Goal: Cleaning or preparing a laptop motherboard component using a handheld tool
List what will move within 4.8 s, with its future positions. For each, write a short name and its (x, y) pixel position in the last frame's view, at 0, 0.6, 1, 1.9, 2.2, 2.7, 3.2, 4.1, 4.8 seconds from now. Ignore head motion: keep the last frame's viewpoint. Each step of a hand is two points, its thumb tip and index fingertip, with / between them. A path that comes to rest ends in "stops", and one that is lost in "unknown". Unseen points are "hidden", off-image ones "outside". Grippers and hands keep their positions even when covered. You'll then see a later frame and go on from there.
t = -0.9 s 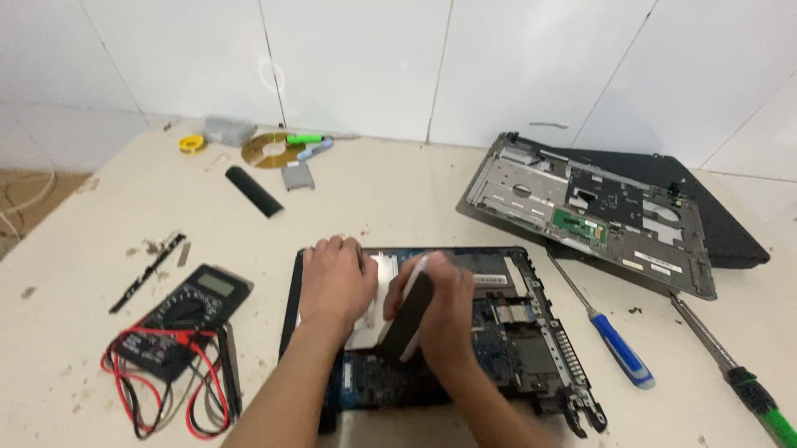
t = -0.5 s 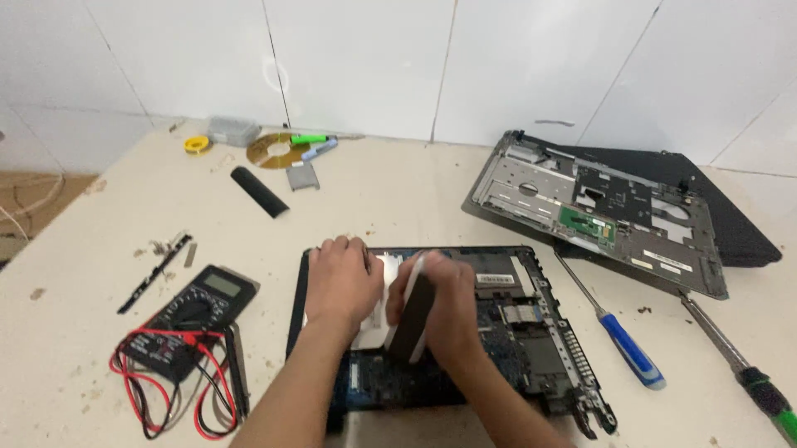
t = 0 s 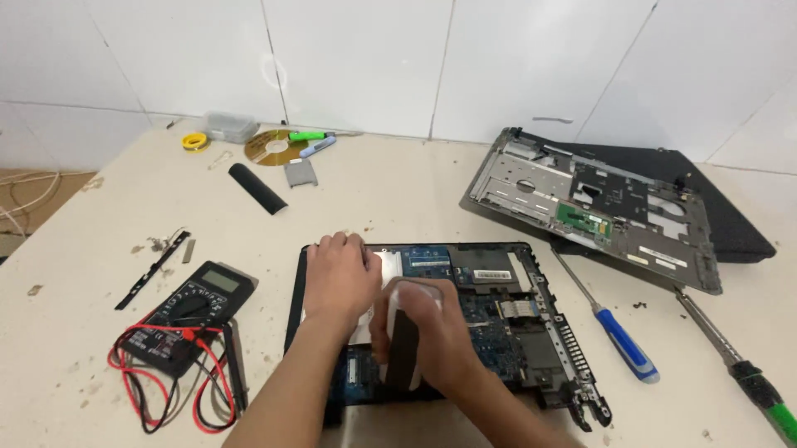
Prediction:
black and white cleaning brush: (403, 342) (408, 333) (393, 338) (405, 313) (416, 321) (404, 313) (420, 331) (428, 316) (428, 304)
right hand: (393, 287)/(376, 339) (415, 274)/(389, 321) (395, 286)/(379, 335) (429, 245)/(390, 296) (422, 268)/(396, 311) (412, 262)/(389, 317) (428, 272)/(398, 315) (440, 251)/(415, 290) (453, 241)/(419, 282)

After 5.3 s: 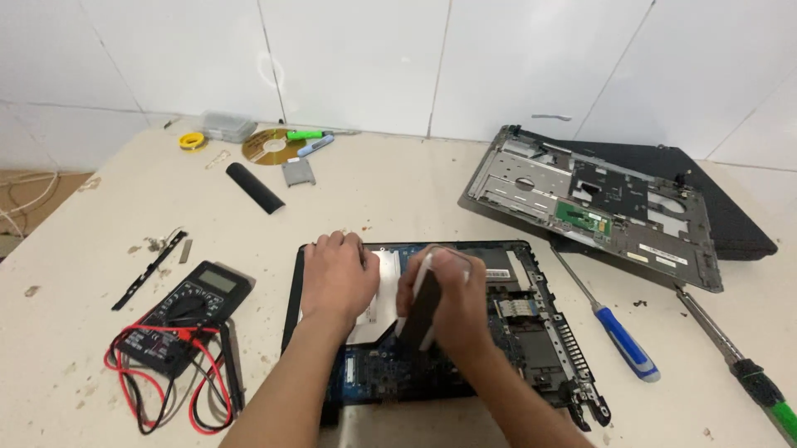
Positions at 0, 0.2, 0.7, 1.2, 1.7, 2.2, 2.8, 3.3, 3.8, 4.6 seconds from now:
black and white cleaning brush: (421, 304) (415, 325) (409, 302) (415, 319) (391, 315) (406, 309) (391, 335) (391, 310) (392, 330) (383, 343)
right hand: (437, 252)/(402, 297) (410, 260)/(391, 308) (412, 236)/(391, 285) (404, 240)/(386, 289) (382, 269)/(376, 327) (426, 248)/(389, 291) (379, 283)/(366, 335) (390, 252)/(373, 299) (409, 271)/(376, 316) (378, 295)/(364, 359)

